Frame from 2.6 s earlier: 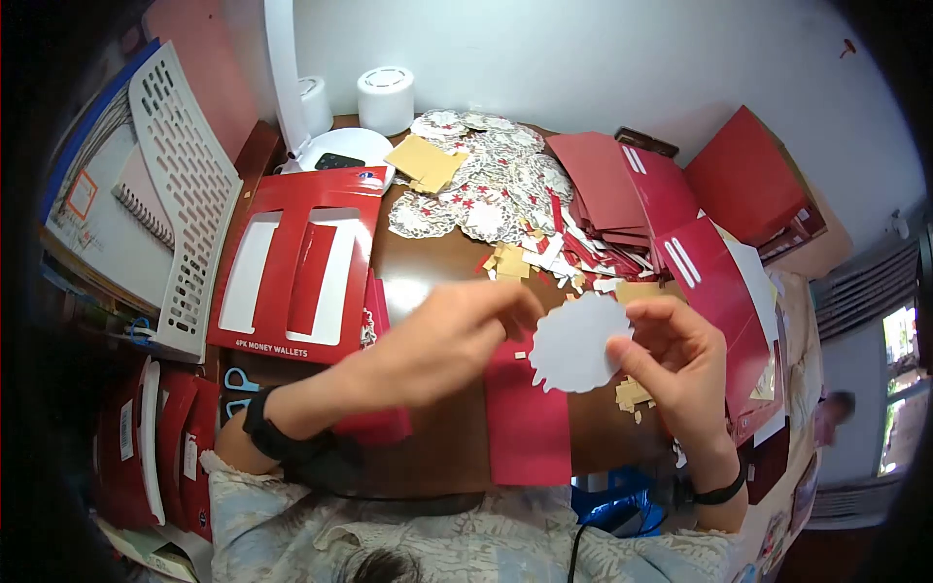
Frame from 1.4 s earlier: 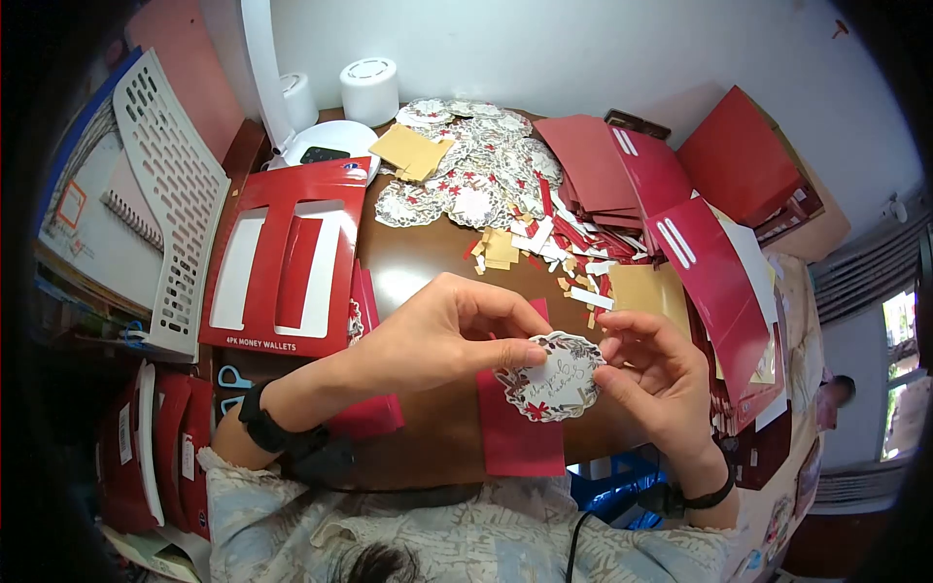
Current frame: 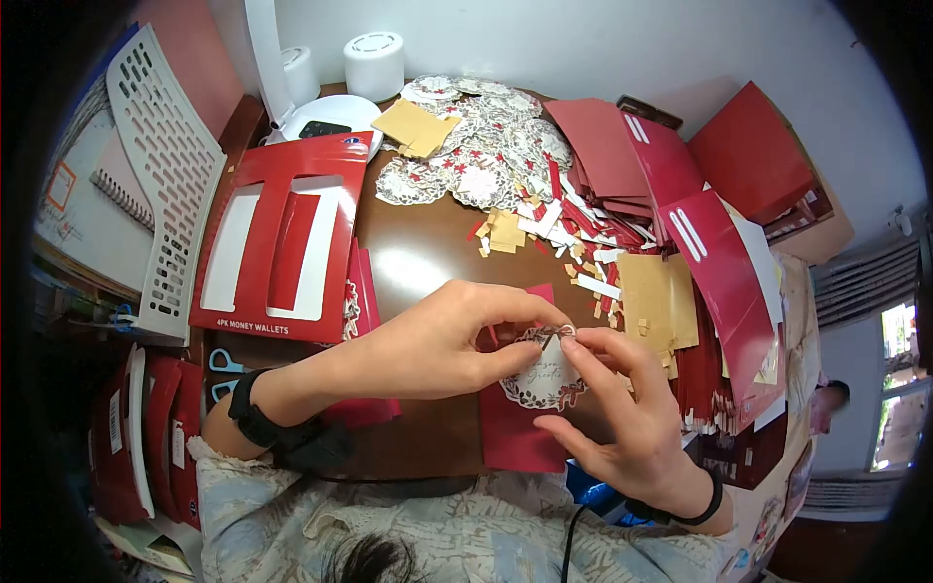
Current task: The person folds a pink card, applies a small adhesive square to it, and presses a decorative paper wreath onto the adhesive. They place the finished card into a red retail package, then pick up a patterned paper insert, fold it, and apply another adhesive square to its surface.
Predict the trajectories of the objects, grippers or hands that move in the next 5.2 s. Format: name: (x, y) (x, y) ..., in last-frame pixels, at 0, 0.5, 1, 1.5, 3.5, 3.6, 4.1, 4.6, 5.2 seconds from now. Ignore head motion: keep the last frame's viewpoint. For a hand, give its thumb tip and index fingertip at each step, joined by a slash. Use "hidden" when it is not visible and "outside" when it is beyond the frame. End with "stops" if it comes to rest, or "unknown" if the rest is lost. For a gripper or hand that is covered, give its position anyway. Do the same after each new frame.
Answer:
decorative paper wreath: (545, 369) (570, 370) (525, 397) (519, 387) (513, 366) (513, 365) (514, 367) stops
pink folded card: (523, 401) (523, 401) (523, 401) (523, 401) (523, 401) (523, 401) (523, 401) (523, 401) (513, 385)
left hand: (537, 360)/(559, 328) (496, 331)/(513, 274) (484, 360)/(512, 307) (480, 365)/(507, 319) unknown
right hand: (550, 424)/(566, 339) (569, 422)/(598, 326) (537, 434)/(535, 373) (533, 424)/(531, 366) (530, 373)/(518, 347) (532, 372)/(518, 345) (539, 377)/(516, 348) (547, 381)/(517, 344) (517, 474)/(518, 422)

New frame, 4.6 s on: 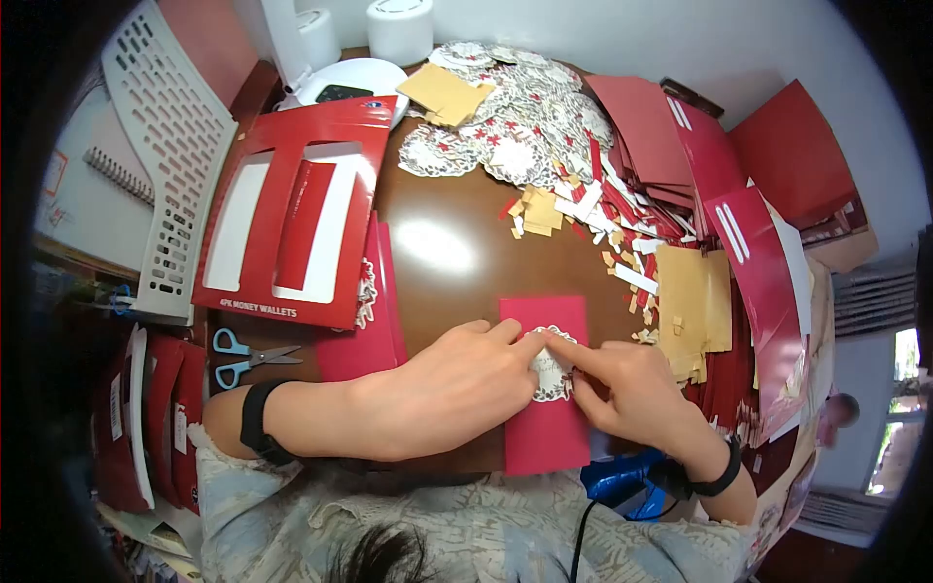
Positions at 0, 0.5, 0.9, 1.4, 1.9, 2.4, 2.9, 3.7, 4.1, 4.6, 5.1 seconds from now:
decorative paper wreath: (548, 364) (550, 363) (563, 357) (568, 357) (566, 357) (581, 364) (594, 376) (600, 351) (584, 377) (572, 379) (568, 375)
pink folded card: (545, 388) (548, 384) (558, 379) (565, 381) (563, 380) (574, 386) (588, 401) (583, 369) (570, 370) (564, 370) (563, 369)
stack of pink wreath-decorated cards: (367, 321) (367, 321) (376, 326) (456, 334) (481, 309) (474, 352) (486, 333) (579, 328) (574, 347) stops
left hand: (487, 396)/(504, 375) (473, 389)/(461, 340) (469, 368)/(444, 306) (520, 410)/(519, 353) (518, 390)/(505, 313) (508, 402)/(478, 327) (494, 401)/(507, 319) (570, 398)/(575, 328) (486, 385)/(568, 330) (494, 386)/(543, 352) (500, 391)/(548, 347)
right hand: (577, 380)/(549, 338) (536, 476)/(543, 423) (539, 471)/(550, 415) (541, 470)/(556, 416) (541, 473)/(555, 416) (558, 474)/(564, 420) (577, 480)/(575, 428) (528, 464)/(570, 387) (607, 395)/(699, 332) (587, 374)/(619, 321) (582, 376)/(602, 338)

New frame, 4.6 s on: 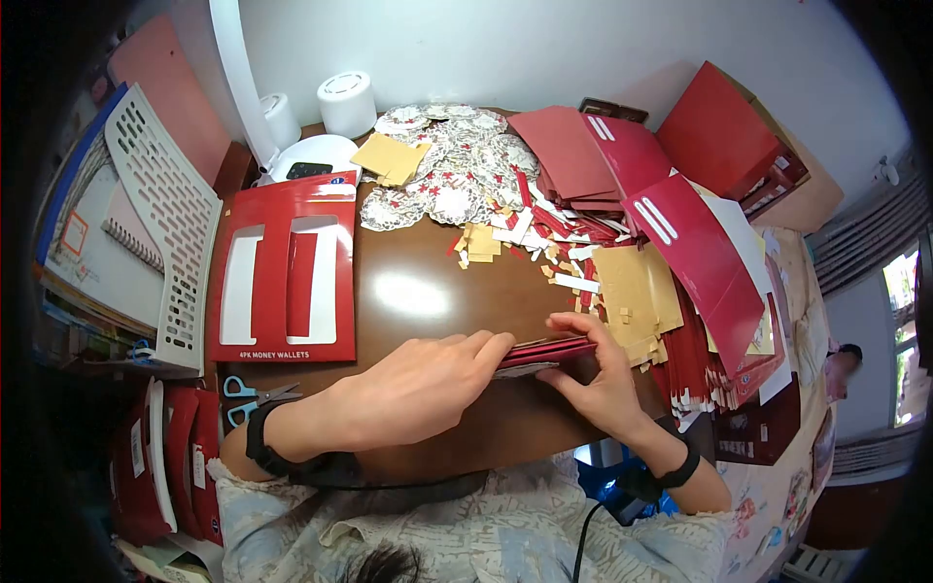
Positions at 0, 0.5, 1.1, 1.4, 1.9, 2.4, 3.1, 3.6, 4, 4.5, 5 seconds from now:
decorative paper wreath: (522, 370) (517, 367) (509, 376) (504, 380) (500, 371) (502, 369) (504, 371) (504, 371) (505, 370) stops
pink folded card: (513, 364) (511, 363) (522, 363) (486, 379) (485, 371) (488, 368) (487, 370) (489, 371) (490, 370) (553, 356) (489, 364)
pair of dull red envelopes: (566, 152) (566, 152) (566, 152) (566, 152) (566, 152) (566, 152) (566, 148) (565, 150) (569, 122) (382, 349) (344, 415)
left hand: (455, 384)/(489, 350) (458, 385)/(490, 344) (459, 387)/(502, 356) (443, 377)/(475, 355) (448, 367)/(466, 349) (441, 369)/(461, 349) (440, 372)/(467, 348) (437, 371)/(469, 346) (437, 370)/(466, 347) (442, 377)/(467, 341) (451, 389)/(489, 341)
right hand: (540, 368)/(554, 316) (535, 370)/(545, 335) (535, 371)/(545, 334) (523, 390)/(535, 320) (569, 252)/(572, 215) (566, 202)/(560, 186) (566, 205)/(566, 182) (569, 198)/(572, 200) (616, 149)/(616, 135) (410, 477)/(423, 440) (327, 519)/(341, 477)

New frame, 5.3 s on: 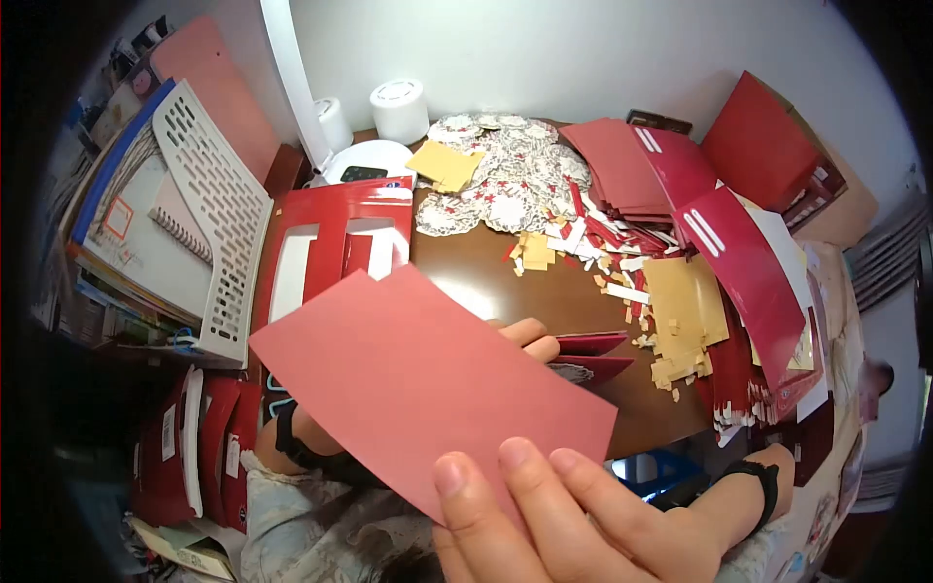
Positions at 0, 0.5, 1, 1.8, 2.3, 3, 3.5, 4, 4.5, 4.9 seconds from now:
decorative paper wreath: (566, 373) (563, 373) (560, 373) (555, 369) (556, 387) (563, 382) (571, 387) (573, 384) (575, 377) (598, 366)
pink folded card: (569, 372) (556, 372) (543, 373) (530, 367) (532, 382) (534, 383) (548, 383) (559, 378) (566, 372) (581, 354)
stack of pink wreath-decorated cards: (569, 344) hidden hidden (562, 330) (558, 327) (570, 324) (580, 349) (576, 350) (571, 361) (559, 304)
pair of dull red envelopes: (430, 391) (513, 322) (613, 300) (618, 336) (712, 324) (631, 344) (598, 354) (591, 361) (581, 366) hidden
left hand: (473, 397)/(503, 353) (507, 369)/(524, 341) (490, 377)/(544, 341) (487, 365)/(512, 339) (491, 383)/(529, 337) (498, 376)/(539, 332) (511, 384)/(563, 334) (525, 378)/(558, 334) (525, 383)/(538, 349) (545, 329)/(561, 307)
right hand: (448, 534)/(466, 480) (629, 414)/(618, 404) (716, 345)/(722, 323) (714, 397)/(690, 361) (750, 351)/(738, 337) (639, 379)/(630, 385) (590, 409)/(630, 312) (579, 398)/(592, 338) (583, 392)/(586, 355) (684, 337)/(633, 324)

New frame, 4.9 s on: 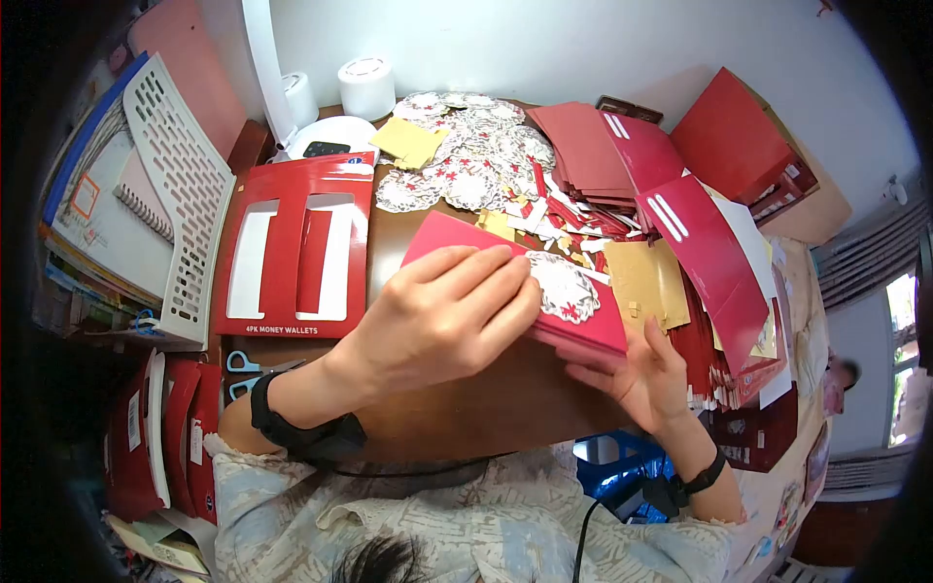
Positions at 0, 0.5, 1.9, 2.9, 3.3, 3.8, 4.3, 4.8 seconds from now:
decorative paper wreath: (557, 345) (586, 332) (616, 331) (655, 348) (635, 339) (619, 345) (619, 332) (616, 320)
pink folded card: (540, 333) (558, 312) (588, 309) (635, 323) (618, 315) (599, 319) (605, 321) (596, 309)
stack of pink wreath-decorated cards: (518, 281) (566, 281) hidden hidden hidden hidden hidden hidden
red windowed money wallet package: (294, 249) (294, 249) (281, 261) (446, 307) (461, 311) (472, 317) (481, 311) (473, 296)
left hand: (502, 305)/(519, 283) (487, 332)/(524, 210) (327, 210)/(282, 191) (421, 317)/(435, 285) (439, 333)/(462, 295) (461, 350)/(483, 311) (474, 351)/(504, 323) (470, 334)/(501, 298)
right hand: (644, 318)/(593, 304) (590, 346)/(627, 291) (624, 345)/(633, 315) (663, 358)/(669, 329) (641, 351)/(648, 324) (627, 357)/(635, 326) (627, 342)/(627, 309) (639, 332)/(633, 305)

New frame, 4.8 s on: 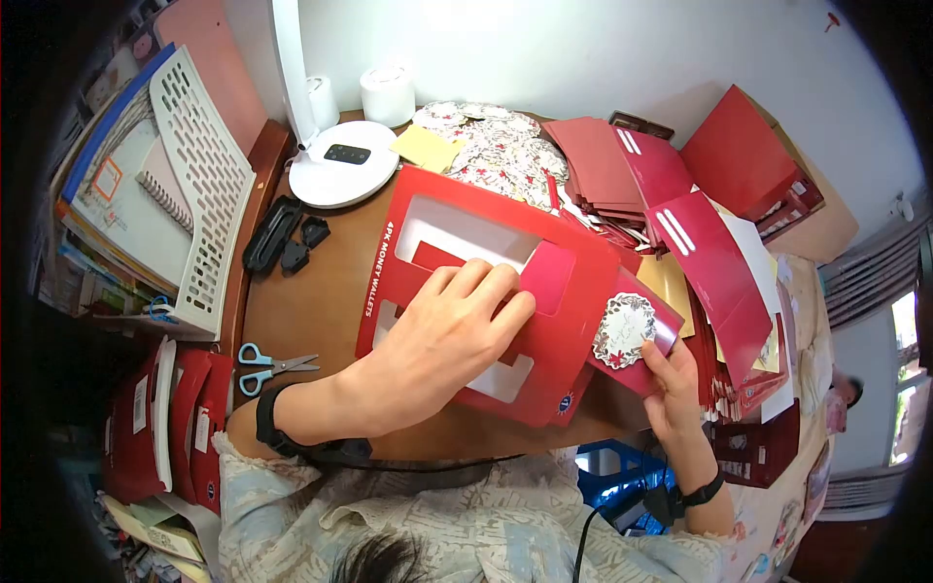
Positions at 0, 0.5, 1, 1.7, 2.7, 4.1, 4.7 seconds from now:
decorative paper wreath: (622, 329) (631, 324) (637, 328) (608, 308) (603, 306) (583, 317) (584, 323)
pink folded card: (604, 318) (582, 295) (583, 295) (580, 290) (580, 291) (568, 302) (566, 307)
red windowed money wallet package: (487, 299) (510, 299) (503, 295) (512, 292) (518, 295) (510, 308) (510, 310)
left hand: (483, 335)/(514, 301) (495, 343)/(526, 304) (431, 159)/(443, 163) (444, 168)/(468, 166) (480, 198)/(471, 167) (528, 363)/(536, 341) (532, 369)/(541, 349)
right hand: (644, 341)/(639, 315) (647, 339)/(649, 312) (651, 343)/(654, 312) (654, 328)/(675, 291) (651, 318)/(671, 280) (635, 333)/(663, 291) (641, 340)/(668, 298)

